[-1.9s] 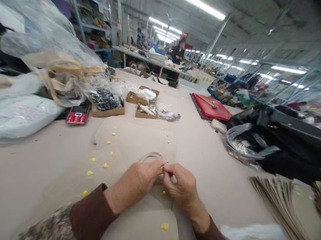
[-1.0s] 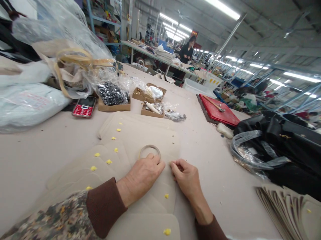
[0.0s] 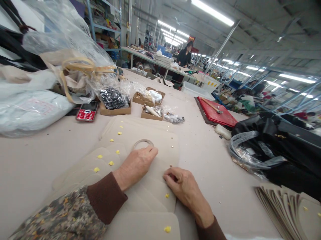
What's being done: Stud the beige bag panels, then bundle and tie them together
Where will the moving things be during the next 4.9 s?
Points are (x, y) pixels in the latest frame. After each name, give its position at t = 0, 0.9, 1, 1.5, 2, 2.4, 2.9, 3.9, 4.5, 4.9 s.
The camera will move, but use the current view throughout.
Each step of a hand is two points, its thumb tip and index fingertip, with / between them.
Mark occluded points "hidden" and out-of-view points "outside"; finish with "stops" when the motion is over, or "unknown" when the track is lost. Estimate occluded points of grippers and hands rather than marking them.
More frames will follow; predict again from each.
roll of yellow tape: (143, 150) (155, 165) (155, 164) (158, 163) (150, 157) (148, 155) (150, 154) (157, 163) (147, 152) (146, 153)
left hand: (149, 155)/(154, 159) (162, 169)/(162, 174) (162, 167)/(162, 175) (163, 168)/(164, 174) (158, 168)/(158, 170) (155, 165)/(156, 168) (157, 161)/(158, 166) (165, 166)/(165, 172) (154, 161)/(156, 164) (151, 161)/(155, 164)
right hand: (168, 176)/(166, 180) (173, 172)/(167, 171) (171, 169)/(168, 171) (175, 162)/(176, 167) (171, 164)/(170, 169) (174, 167)/(173, 171) (170, 169)/(169, 174) (172, 168)/(168, 170) (173, 158)/(172, 163) (175, 159)/(175, 161)

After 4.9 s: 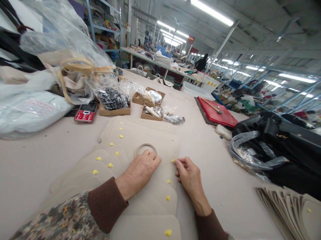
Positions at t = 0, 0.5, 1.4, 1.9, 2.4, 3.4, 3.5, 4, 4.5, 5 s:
roll of yellow tape: (146, 154) (144, 148) (156, 158) (158, 156) (149, 152) (151, 151) (152, 152) (156, 158) (155, 155) (151, 152)
left hand: (151, 163)/(155, 165) (150, 154)/(154, 155) (163, 168)/(170, 161) (165, 163)/(164, 170) (157, 161)/(158, 163) (158, 156)/(163, 154) (159, 157)/(165, 153) (162, 163)/(169, 156) (161, 162)/(162, 169) (157, 162)/(159, 164)
right hand: (176, 160)/(176, 162) (173, 161)/(169, 162) (172, 167)/(166, 169) (174, 158)/(174, 162) (171, 157)/(171, 162) (169, 171)/(168, 177) (169, 171)/(168, 177) (170, 164)/(164, 164) (170, 159)/(169, 162) (172, 154)/(172, 159)

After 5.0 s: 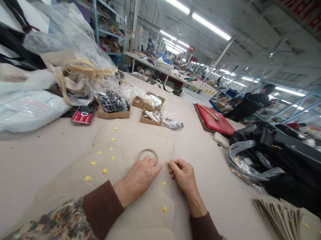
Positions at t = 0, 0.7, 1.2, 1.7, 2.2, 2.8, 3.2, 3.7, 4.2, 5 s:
roll of yellow tape: (148, 159) (147, 159) (152, 158) (152, 163) (154, 157) (141, 156) (141, 156) (140, 157) (148, 159) (150, 164)
left hand: (154, 170)/(156, 172) (153, 171)/(155, 174) (159, 167)/(166, 162) (159, 169)/(163, 166) (160, 161)/(159, 166) (147, 164)/(149, 168) (146, 165)/(148, 169) (146, 165)/(148, 168) (155, 166)/(159, 165) (157, 166)/(157, 171)
right hand: (169, 161)/(169, 167) (168, 162)/(166, 166) (166, 171)/(164, 174) (168, 170)/(163, 172) (172, 159)/(170, 162) (168, 165)/(168, 169) (164, 173)/(163, 177) (165, 174)/(163, 177) (162, 176)/(161, 183) (165, 169)/(161, 169)

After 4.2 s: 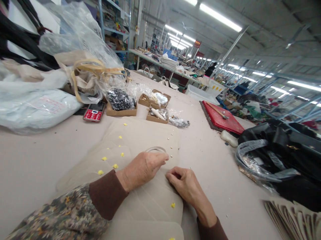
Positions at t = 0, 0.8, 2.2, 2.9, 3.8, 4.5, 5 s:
roll of yellow tape: (156, 156) (158, 160) (150, 153) (156, 158) (147, 142) (140, 149) (140, 150)
left hand: (163, 162)/(166, 162) (165, 162)/(165, 167) (155, 161)/(159, 164) (163, 164)/(170, 158) (152, 150)/(153, 151) (145, 157)/(146, 161) (147, 158)/(146, 161)
right hand: (170, 173)/(168, 179) (172, 166)/(169, 166) (172, 155)/(169, 158) (171, 163)/(166, 165) (170, 155)/(168, 158) (168, 169)/(167, 174) (170, 169)/(170, 170)

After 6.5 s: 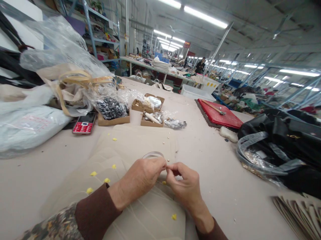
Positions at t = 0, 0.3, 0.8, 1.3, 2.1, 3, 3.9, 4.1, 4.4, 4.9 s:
roll of yellow tape: (153, 163) (155, 161) (145, 157) (143, 158) (140, 150) (149, 160) (142, 153) (141, 155) stops
left hand: (162, 167)/(162, 172) (162, 169)/(163, 176) (153, 167)/(155, 170) (150, 166)/(153, 169) (145, 156)/(149, 158) (156, 167)/(163, 159) (150, 162)/(152, 163) (149, 162)/(151, 165) stops
right hand: (171, 170)/(166, 172) (169, 161)/(171, 166) (169, 161)/(168, 167) (171, 157)/(173, 153) (166, 171)/(165, 175) (164, 166)/(159, 168) (163, 163)/(162, 167) (163, 163)/(161, 167) (166, 159)/(167, 161) (163, 165)/(162, 169)

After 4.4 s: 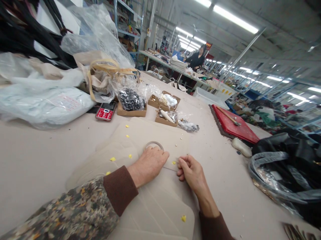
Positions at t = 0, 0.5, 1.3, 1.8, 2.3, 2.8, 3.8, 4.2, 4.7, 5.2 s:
roll of yellow tape: (153, 151) (154, 151) (165, 156) (166, 155) (158, 153) (157, 155) (163, 156) (164, 156) (159, 149) (158, 150)
left hand: (160, 159)/(163, 162) (161, 157)/(164, 161) (171, 164)/(176, 160) (173, 160)/(171, 165) (164, 164)/(166, 167) (163, 164)/(165, 168) (171, 163)/(177, 158) (172, 161)/(170, 166) (166, 158)/(166, 161) (165, 159)/(166, 162)
right hand: (179, 160)/(178, 161) (175, 164)/(173, 168) (179, 165)/(174, 168) (181, 157)/(180, 162) (178, 157)/(177, 162) (180, 159)/(177, 162) (179, 165)/(173, 166) (178, 164)/(175, 165) (179, 165)/(180, 170) (179, 165)/(178, 166)

